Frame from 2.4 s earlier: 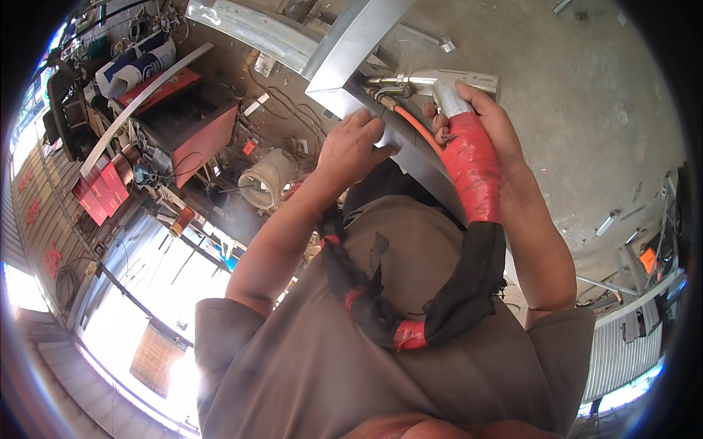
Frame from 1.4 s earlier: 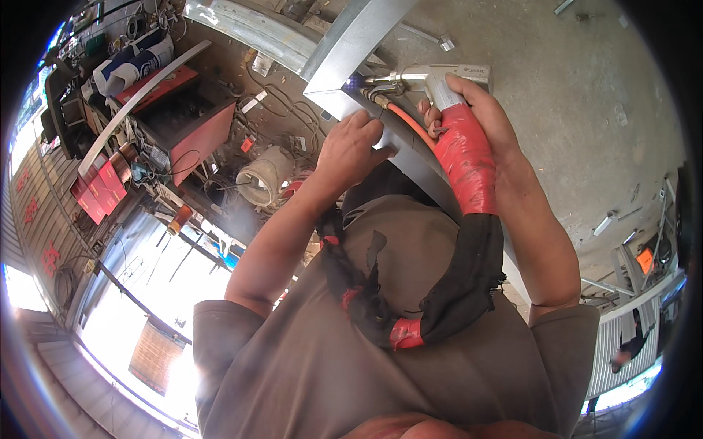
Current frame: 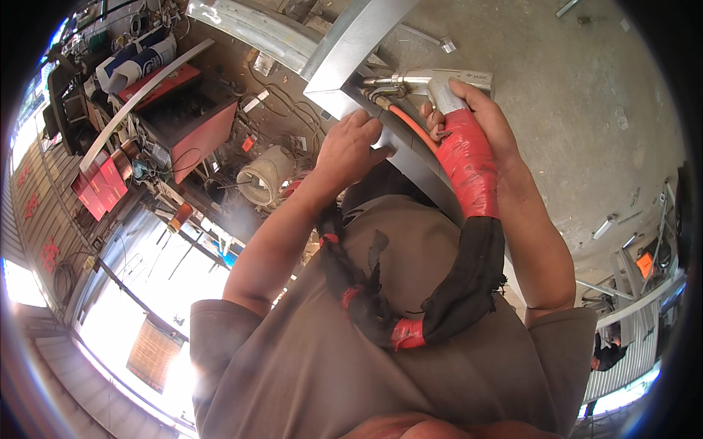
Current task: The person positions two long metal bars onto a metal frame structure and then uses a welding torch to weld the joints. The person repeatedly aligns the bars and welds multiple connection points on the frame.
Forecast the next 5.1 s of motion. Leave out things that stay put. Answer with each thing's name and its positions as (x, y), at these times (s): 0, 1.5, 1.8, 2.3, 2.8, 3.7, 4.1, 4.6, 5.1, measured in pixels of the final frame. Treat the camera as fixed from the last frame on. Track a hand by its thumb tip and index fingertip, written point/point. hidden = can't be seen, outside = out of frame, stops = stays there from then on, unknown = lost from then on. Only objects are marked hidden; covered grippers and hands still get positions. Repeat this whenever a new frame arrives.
welding torch with red-taped handle and black cable: (458, 115) (457, 118) (459, 118) (462, 123) (479, 129) (456, 111) (455, 111) (456, 116) (458, 123)
right hand: (452, 80)/(429, 95) (450, 83)/(425, 102) (453, 84)/(428, 103) (454, 85)/(427, 106) (473, 90)/(446, 110) (451, 79)/(429, 95) (449, 77)/(426, 94) (451, 81)/(426, 97) (454, 87)/(428, 101)

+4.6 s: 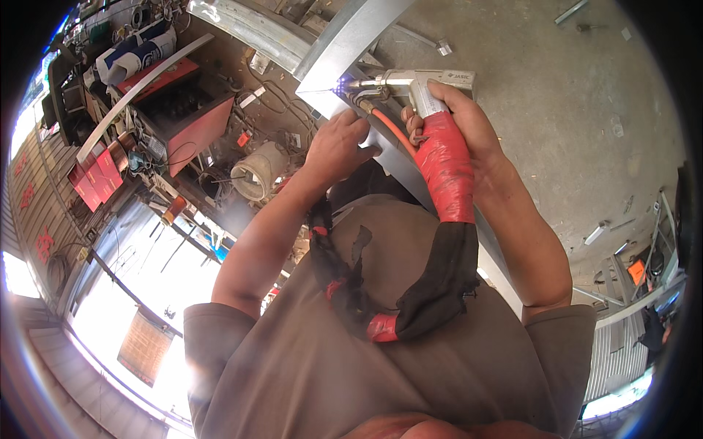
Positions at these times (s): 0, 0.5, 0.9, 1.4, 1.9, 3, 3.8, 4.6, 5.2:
welding torch with red-taped handle and black cable: (436, 116) (436, 122) (437, 129) (512, 143) (484, 124) hidden hidden hidden hidden
left hand: (376, 151)/(363, 134) (374, 153)/(361, 135) (373, 153)/(363, 135) (376, 155)/(358, 142) (375, 150)/(363, 135) (388, 160)/(380, 148) (434, 289)/(436, 281) (384, 298)/(393, 294) (376, 293)/(384, 290)
right hand: (431, 83)/(408, 98) (433, 89)/(408, 102) (434, 92)/(408, 108) (518, 117)/(490, 118) (491, 108)/(473, 109) (408, 277)/(413, 270) (355, 296)/(353, 290) (344, 320)/(341, 315) (343, 310)/(339, 305)

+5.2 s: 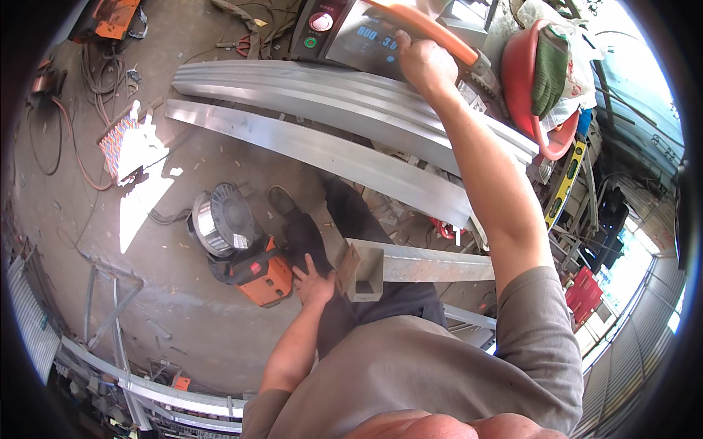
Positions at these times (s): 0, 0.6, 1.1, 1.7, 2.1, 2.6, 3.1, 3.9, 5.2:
right hand: (397, 36)/(415, 58) (420, 61)/(427, 71) (425, 61)/(438, 78) (418, 55)/(434, 75) (412, 67)/(430, 79) (392, 66)/(415, 69) (399, 71)/(424, 71) (408, 72)/(430, 78) (383, 409)/(375, 406)

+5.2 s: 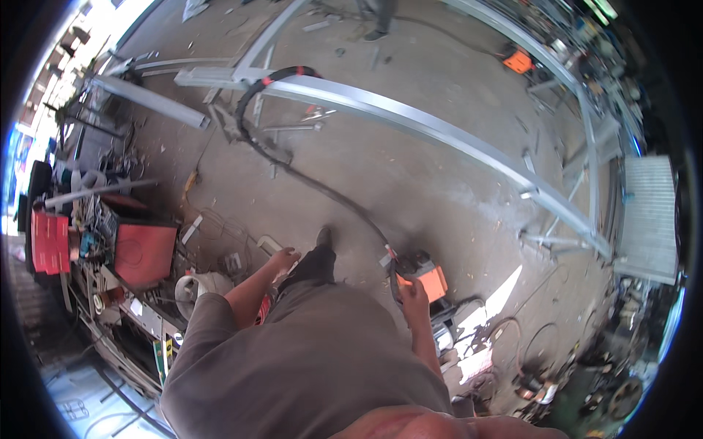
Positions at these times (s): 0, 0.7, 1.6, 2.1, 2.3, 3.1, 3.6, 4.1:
welding torch with red-taped handle and black cable: hidden hidden (325, 44) (275, 13) stops
left hand: (301, 254)/(294, 250) (290, 47)/(278, 36) (268, 16)/(270, 13) outside outside outside outside outside
right hand: (401, 287)/(406, 279) (330, 48)/(335, 57) (324, 38)/(318, 46) (272, 9)/(269, 18) stops

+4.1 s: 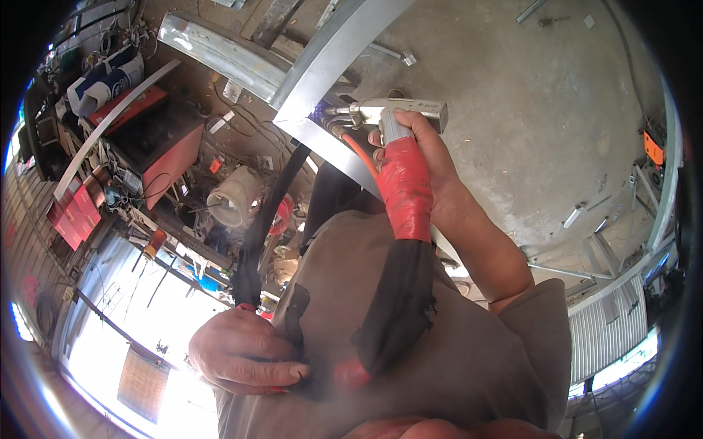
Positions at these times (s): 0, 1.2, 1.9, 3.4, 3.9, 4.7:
welding torch with red-taped handle and black cable: (400, 143) (404, 153) (420, 159) (403, 155) (404, 158) (409, 150)
left hand: (286, 384)/(302, 372) (293, 397)/(303, 396) (295, 398)/(306, 397) (283, 383)/(296, 373) (286, 388)/(296, 382) (281, 382)/(292, 371)
right hand: (399, 113)/(384, 122) (402, 118)/(382, 129) (421, 125)/(397, 132) (405, 124)/(386, 131) (408, 126)/(387, 133) (411, 117)/(388, 126)

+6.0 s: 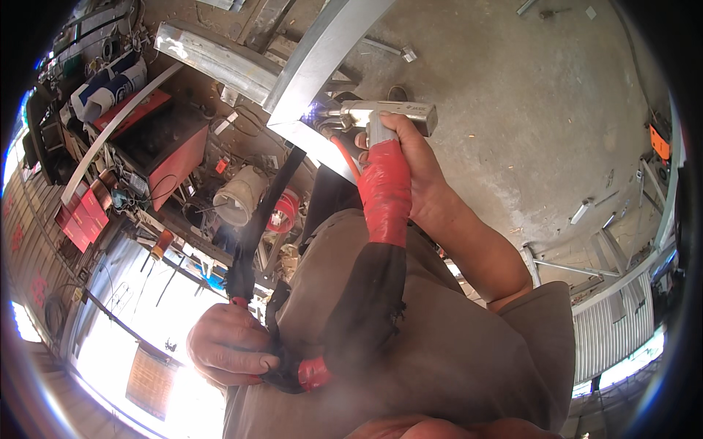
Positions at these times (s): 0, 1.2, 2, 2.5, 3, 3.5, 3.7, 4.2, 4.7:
welding torch with red-taped handle and black cable: (383, 146) (391, 149) (385, 146) (385, 146) (385, 149) (387, 154) (400, 157) (390, 148) (386, 145)
left hand: (265, 374)/(267, 364) (266, 373)/(269, 364) (264, 372)/(268, 363) (264, 374)/(266, 363) (259, 379)/(267, 371) (263, 387)/(265, 381) (265, 384)/(269, 381) (260, 373)/(267, 364) (261, 368)/(266, 361)
right hand: (383, 114)/(365, 122) (392, 115)/(376, 126) (388, 112)/(370, 123) (388, 113)/(370, 125) (386, 115)/(368, 129) (389, 119)/(371, 132) (401, 121)/(378, 129) (391, 115)/(370, 125) (388, 113)/(369, 123)

